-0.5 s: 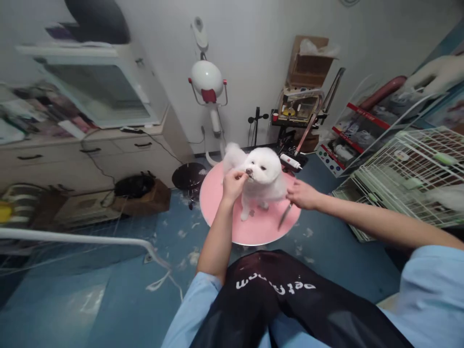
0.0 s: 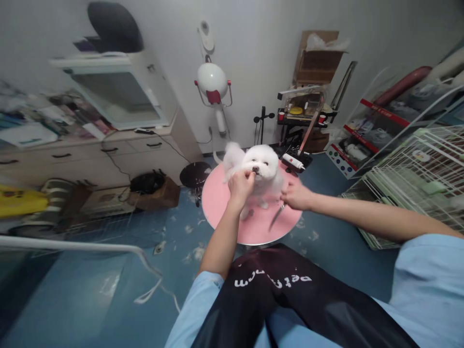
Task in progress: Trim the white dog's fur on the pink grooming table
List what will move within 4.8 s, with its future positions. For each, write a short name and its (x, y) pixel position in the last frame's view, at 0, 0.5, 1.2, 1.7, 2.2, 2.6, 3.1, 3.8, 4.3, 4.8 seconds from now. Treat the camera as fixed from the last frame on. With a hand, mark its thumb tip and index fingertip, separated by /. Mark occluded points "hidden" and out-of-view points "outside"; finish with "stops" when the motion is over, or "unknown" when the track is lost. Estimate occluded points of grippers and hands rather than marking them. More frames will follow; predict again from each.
white fluffy dog: (257, 173) (261, 169) (259, 169) (255, 174) (248, 180) (246, 182) (244, 181) stops
metal grooming scissors: (277, 215) (276, 212) (279, 185) (287, 183) (295, 180) (284, 176) (283, 180) hidden hidden hidden
purple grooming comb: (277, 217) (272, 223) stops
left hand: (253, 174)/(253, 178) (248, 174)/(251, 178) (255, 173)/(260, 177) (272, 174)/(274, 177) (267, 172)/(272, 175) (265, 174)/(271, 177) (262, 174)/(268, 177) (263, 176)/(269, 179) (267, 177)/(272, 180) (266, 178)/(270, 183)
right hand: (286, 202)/(285, 205) (286, 219)/(283, 219) (292, 192)/(282, 190) (291, 196)/(292, 195) (301, 183)/(294, 183) (290, 181)/(285, 178) (283, 185)/(275, 184) (275, 197)/(271, 193) unknown

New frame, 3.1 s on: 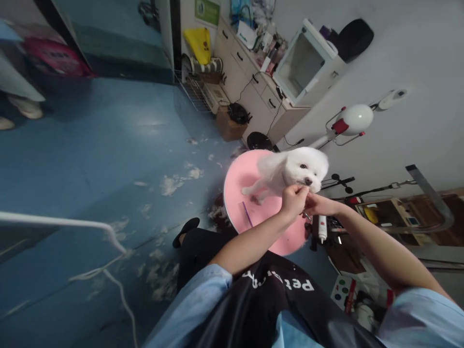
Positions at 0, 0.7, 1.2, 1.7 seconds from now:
right hand: (302, 217)/(298, 209) (286, 213)/(287, 209) unknown

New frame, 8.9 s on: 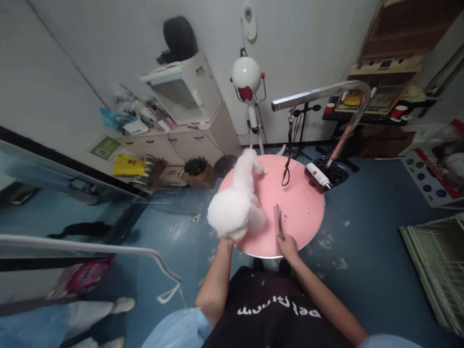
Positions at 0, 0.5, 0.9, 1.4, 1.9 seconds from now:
metal grooming scissors: (281, 225) (292, 231) (297, 246) (287, 235) (267, 253)
purple grooming comb: (277, 221) (287, 229) (271, 235) (280, 238) (256, 254)
right hand: (275, 233)/(274, 241) (288, 240)/(286, 244) (295, 221)/(287, 222) (303, 235)/(301, 238) (273, 234)/(272, 236)

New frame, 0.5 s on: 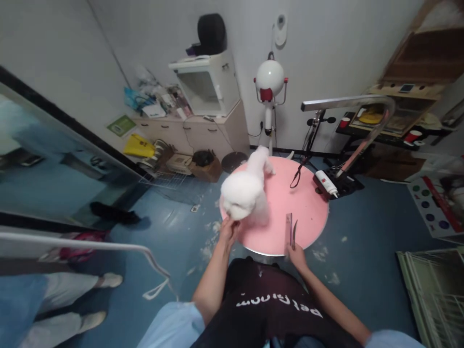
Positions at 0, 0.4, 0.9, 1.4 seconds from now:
metal grooming scissors: (294, 236) (297, 249) (287, 239) (267, 251)
purple grooming comb: (289, 233) (273, 235) (280, 241) (256, 251)
left hand: (239, 216)/(235, 216) (235, 208)/(233, 216) (244, 211)/(241, 218) (231, 198)/(233, 203)
right hand: (288, 244)/(285, 248) (299, 225)/(291, 225) (303, 241)/(301, 244) (275, 234)/(274, 236)

